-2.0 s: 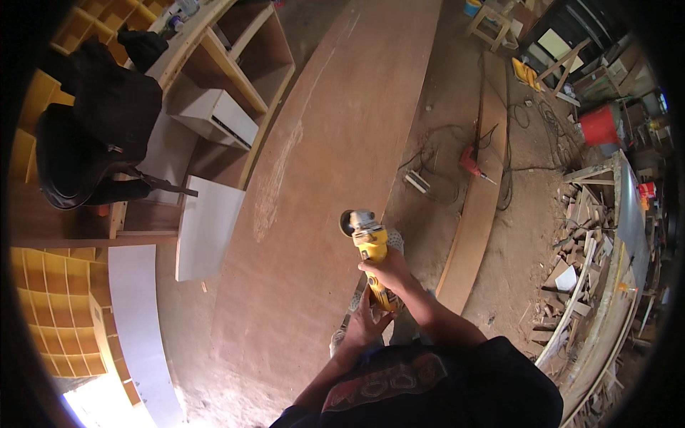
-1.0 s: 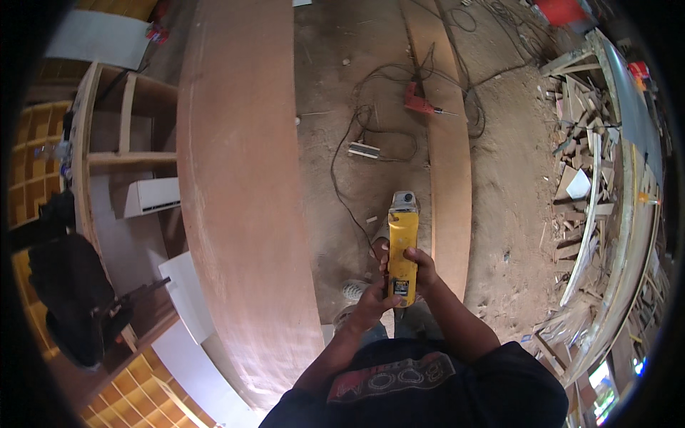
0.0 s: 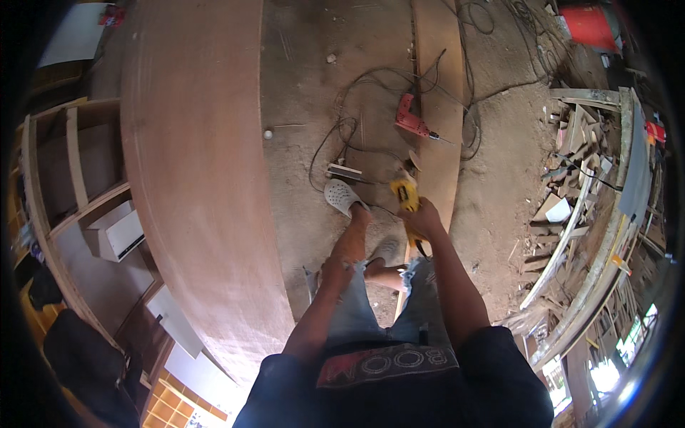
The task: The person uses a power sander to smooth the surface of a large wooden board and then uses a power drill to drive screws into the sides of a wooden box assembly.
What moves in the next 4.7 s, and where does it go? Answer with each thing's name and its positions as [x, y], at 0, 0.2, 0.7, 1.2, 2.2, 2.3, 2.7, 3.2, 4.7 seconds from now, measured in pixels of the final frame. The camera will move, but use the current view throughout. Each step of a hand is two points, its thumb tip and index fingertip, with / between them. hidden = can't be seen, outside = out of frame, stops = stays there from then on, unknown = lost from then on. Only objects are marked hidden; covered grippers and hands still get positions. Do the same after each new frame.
yellow angle grinder sander: [407, 197] [385, 171] [371, 127] [369, 133] stops
red corded power drill: [409, 121] [409, 121] [409, 121] [409, 121] [401, 150] [409, 163] [445, 187] hidden hidden
left hand: [352, 269]/[343, 258] [344, 259]/[338, 251] [354, 254]/[349, 249] [367, 255]/[363, 249] [373, 244]/[358, 242] [396, 230]/[375, 219] [451, 215]/[410, 167] [600, 65]/[575, 18] outside
right hand: [397, 213]/[412, 205] [375, 182]/[386, 184] [366, 144]/[378, 133] [382, 145]/[385, 136] [412, 173]/[409, 150] [417, 192]/[419, 156] [446, 214]/[441, 147] [599, 59]/[549, 18] unknown

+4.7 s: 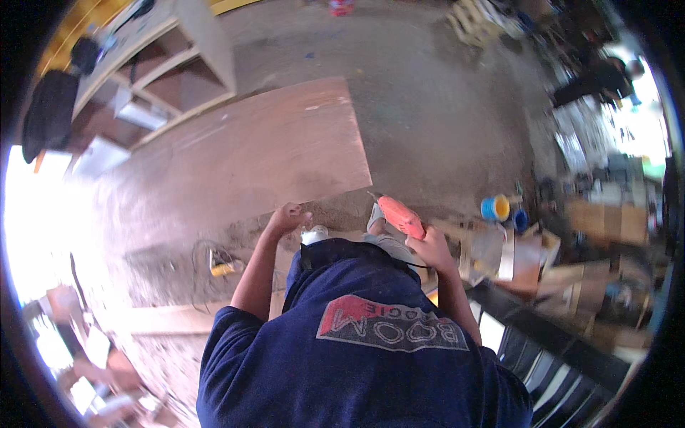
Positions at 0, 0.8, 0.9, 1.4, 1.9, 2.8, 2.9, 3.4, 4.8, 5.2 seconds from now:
red corded power drill: [400, 216] [398, 179] [397, 180] [400, 177] [393, 172] [392, 165] [388, 171] [386, 171] [402, 170] [393, 171]
left hand: [309, 217]/[301, 211] [328, 212]/[320, 215] [336, 207]/[313, 206] [341, 206]/[312, 197] [341, 200]/[322, 184] [341, 196]/[320, 180] [341, 199]/[320, 183] [338, 195]/[319, 183] [347, 193]/[326, 182] [340, 201]/[318, 185]
right hand: [409, 242]/[411, 227] [415, 186]/[407, 177] [416, 186]/[409, 175] [417, 184]/[414, 175] [412, 177]/[395, 162] [411, 170]/[398, 162] [407, 175]/[392, 166] [405, 179]/[393, 170] [418, 177]/[403, 171] [409, 176]/[391, 163]

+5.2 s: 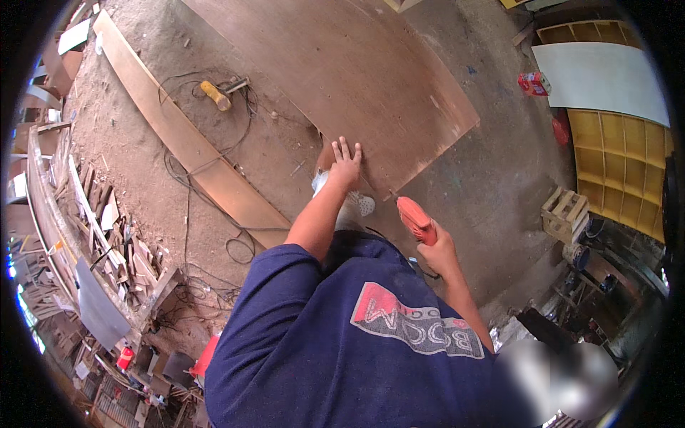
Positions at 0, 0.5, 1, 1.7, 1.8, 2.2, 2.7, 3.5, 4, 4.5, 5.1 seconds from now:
red corded power drill: [415, 218] [417, 222] [413, 222] [415, 221] [413, 219] [426, 210] [431, 215] [461, 201] [451, 212] [475, 179] [505, 152]
left hand: [353, 176]/[357, 144] [351, 181]/[357, 147] [351, 184]/[355, 145] [353, 183]/[355, 146] [351, 182]/[354, 146] [349, 180]/[355, 146] [353, 180]/[355, 147] [348, 185]/[351, 148] [383, 165]/[377, 119] stops
right hand: [423, 243]/[426, 216] [421, 249]/[431, 218] [420, 247]/[426, 218] [421, 245]/[426, 218] [420, 242]/[424, 215] [436, 234]/[432, 222] [437, 245]/[434, 231] [458, 222]/[458, 216] [448, 238]/[452, 224] [471, 203]/[477, 189] [503, 172]/[503, 168]

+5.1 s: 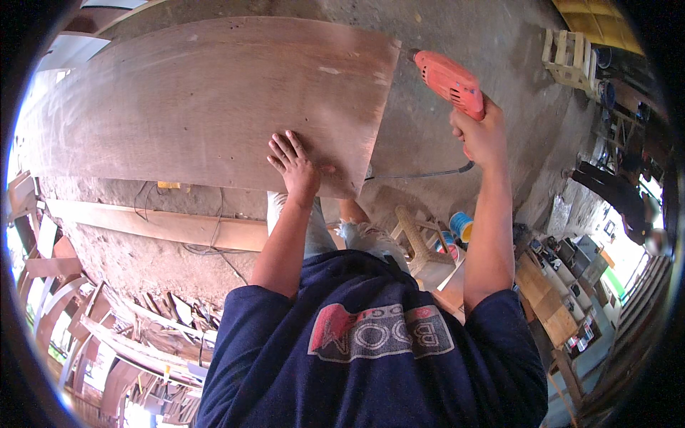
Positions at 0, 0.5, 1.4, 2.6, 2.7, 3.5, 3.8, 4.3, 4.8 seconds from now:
red corded power drill: [448, 81] [448, 59] [468, 60] [455, 53] [454, 53] [424, 28] [425, 26] [434, 41] [313, 212]
right hand: [457, 115]/[457, 104] [460, 88]/[457, 78] [457, 65]/[466, 95] [452, 74]/[451, 67] [453, 74]/[452, 68] [432, 46]/[432, 41] [437, 46]/[436, 41] [445, 70]/[442, 57] [331, 228]/[326, 184]

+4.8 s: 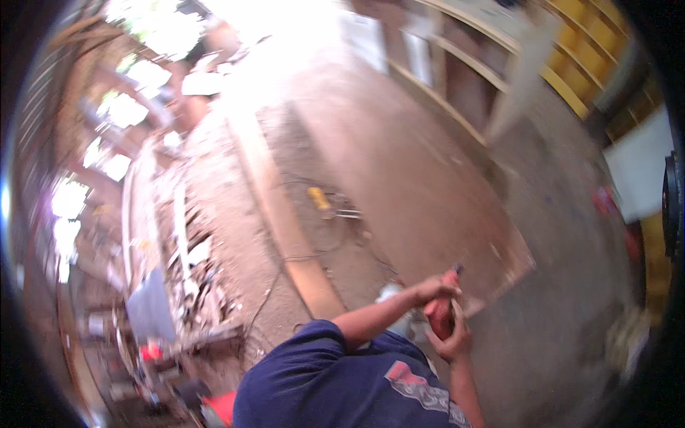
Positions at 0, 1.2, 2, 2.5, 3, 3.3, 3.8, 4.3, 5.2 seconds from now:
red corded power drill: [441, 308] [391, 310] [384, 312] [384, 311] [397, 351] [394, 352] [351, 317] [261, 230] [220, 110]
left hand: [459, 287]/[462, 288] [400, 300]/[408, 292] [392, 301]/[399, 293] [398, 301]/[405, 296] [402, 330]/[405, 329] [387, 337]/[398, 335] [299, 312]/[298, 310] [287, 327]/[286, 332] [245, 236]/[246, 238]
right hand: [443, 323]/[465, 300] [492, 300]/[489, 308] [488, 300]/[484, 307] [488, 311]/[493, 315] [385, 378]/[408, 348] [381, 381]/[400, 354] [341, 345]/[351, 335] [265, 269]/[267, 242] [217, 121]/[225, 105]

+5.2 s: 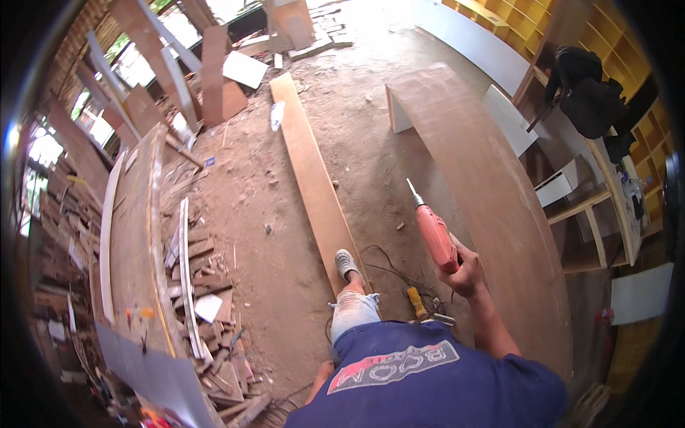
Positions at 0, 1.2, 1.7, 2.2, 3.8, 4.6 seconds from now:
red corded power drill: [437, 238] [413, 74] [410, 66] [414, 58] [418, 61] [420, 61]
left hand: [334, 356]/[329, 354] [363, 94]/[362, 98] [391, 94]/[391, 94] [394, 97]/[397, 98] [395, 94]/[397, 94] [395, 91]/[398, 90]
right hand: [442, 268]/[447, 231] [411, 79]/[412, 80] [407, 63]/[409, 67] [412, 55]/[411, 58] [420, 59]/[420, 63] [422, 59]/[422, 63]

